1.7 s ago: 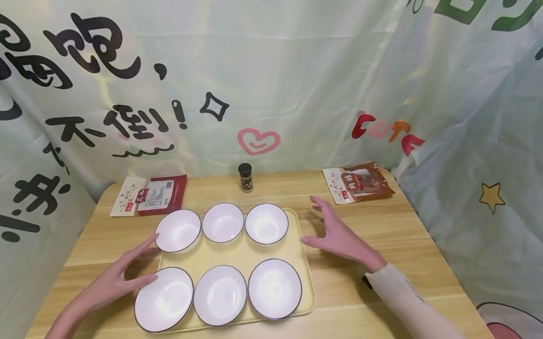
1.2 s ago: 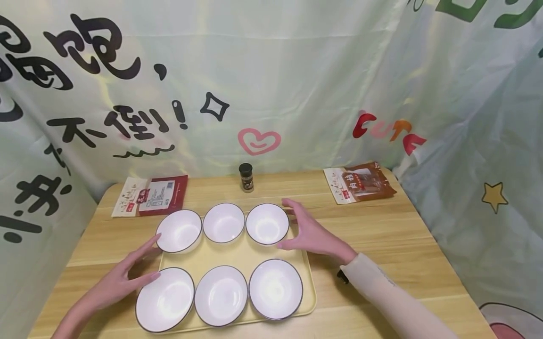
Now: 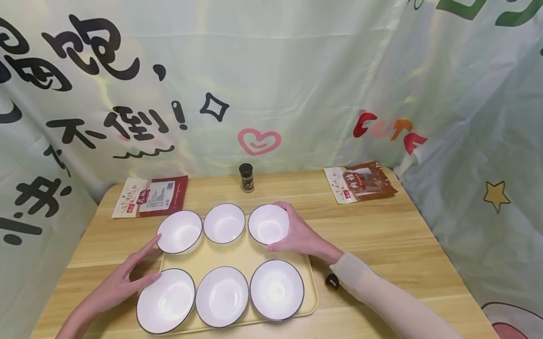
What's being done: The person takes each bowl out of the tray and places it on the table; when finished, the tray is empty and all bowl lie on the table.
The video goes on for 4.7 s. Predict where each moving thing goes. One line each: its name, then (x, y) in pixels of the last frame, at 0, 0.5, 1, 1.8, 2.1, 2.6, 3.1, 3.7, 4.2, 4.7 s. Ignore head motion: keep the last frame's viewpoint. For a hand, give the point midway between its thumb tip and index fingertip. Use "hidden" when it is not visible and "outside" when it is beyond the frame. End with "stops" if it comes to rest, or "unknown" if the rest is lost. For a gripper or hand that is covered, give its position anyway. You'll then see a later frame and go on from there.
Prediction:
white bowl with dark rim: (269, 225) (279, 221) (298, 215) (321, 211) stops
right hand: (275, 226) (286, 222) (304, 216) (327, 211) (327, 213) (326, 214) (326, 213) (340, 204) (340, 220) (312, 250)

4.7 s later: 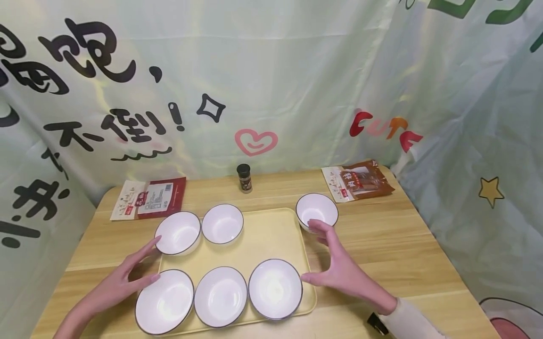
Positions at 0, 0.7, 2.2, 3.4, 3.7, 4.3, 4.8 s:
white bowl with dark rim: (276, 289) (275, 289) (277, 279) (300, 235) (312, 225) (338, 208) (358, 201)
right hand: (310, 249) (285, 287) (283, 282) (305, 237) (317, 227) (345, 207) (364, 201)

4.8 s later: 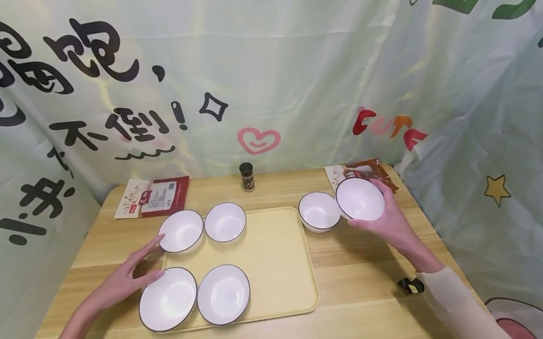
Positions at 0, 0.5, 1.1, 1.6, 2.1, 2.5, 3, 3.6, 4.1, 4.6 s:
white bowl with dark rim: (361, 200) (366, 203) (363, 209) stops
right hand: (368, 200) (373, 201) (371, 207) (370, 209) (370, 209) (373, 202) (370, 194) (351, 182) (321, 182) (290, 189)

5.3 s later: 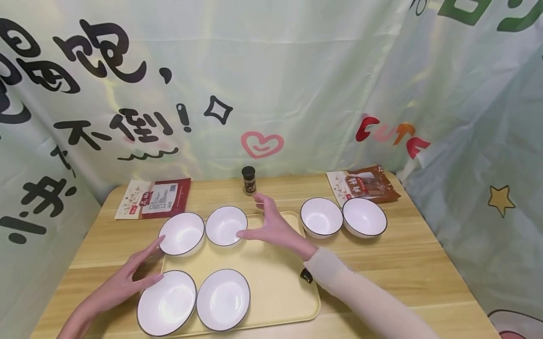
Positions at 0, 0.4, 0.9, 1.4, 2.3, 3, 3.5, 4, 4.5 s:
white bowl with dark rim: (227, 226) (227, 226) (226, 226) (225, 228) (235, 232) (249, 222) (264, 214) (279, 207) (310, 197)
right hand: (250, 214) (238, 220) (231, 225) (230, 229) (240, 231) (253, 222) (269, 214) (285, 208) (314, 197)

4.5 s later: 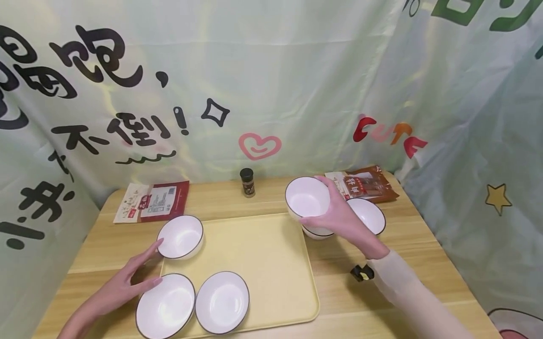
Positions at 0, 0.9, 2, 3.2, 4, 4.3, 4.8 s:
white bowl with dark rim: (308, 198) (360, 195) (410, 202) (404, 215) stops
right hand: (312, 198) (365, 193) (416, 202) (412, 215) (414, 210) (416, 205) (408, 200)

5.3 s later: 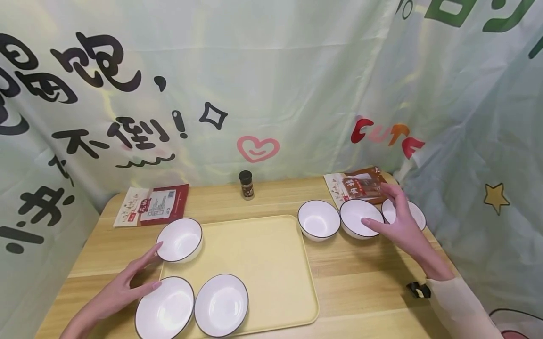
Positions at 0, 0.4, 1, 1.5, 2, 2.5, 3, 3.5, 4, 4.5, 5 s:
white bowl with dark rim: (221, 305) (221, 305) (221, 305) (221, 305) (221, 305) (222, 305) (222, 305) (224, 304) (235, 288) (249, 279) (265, 271)
right hand: (381, 201) (352, 208) (309, 223) (269, 251) (244, 285) (228, 304) (225, 308) (227, 307) (239, 290) (253, 281) (270, 272)

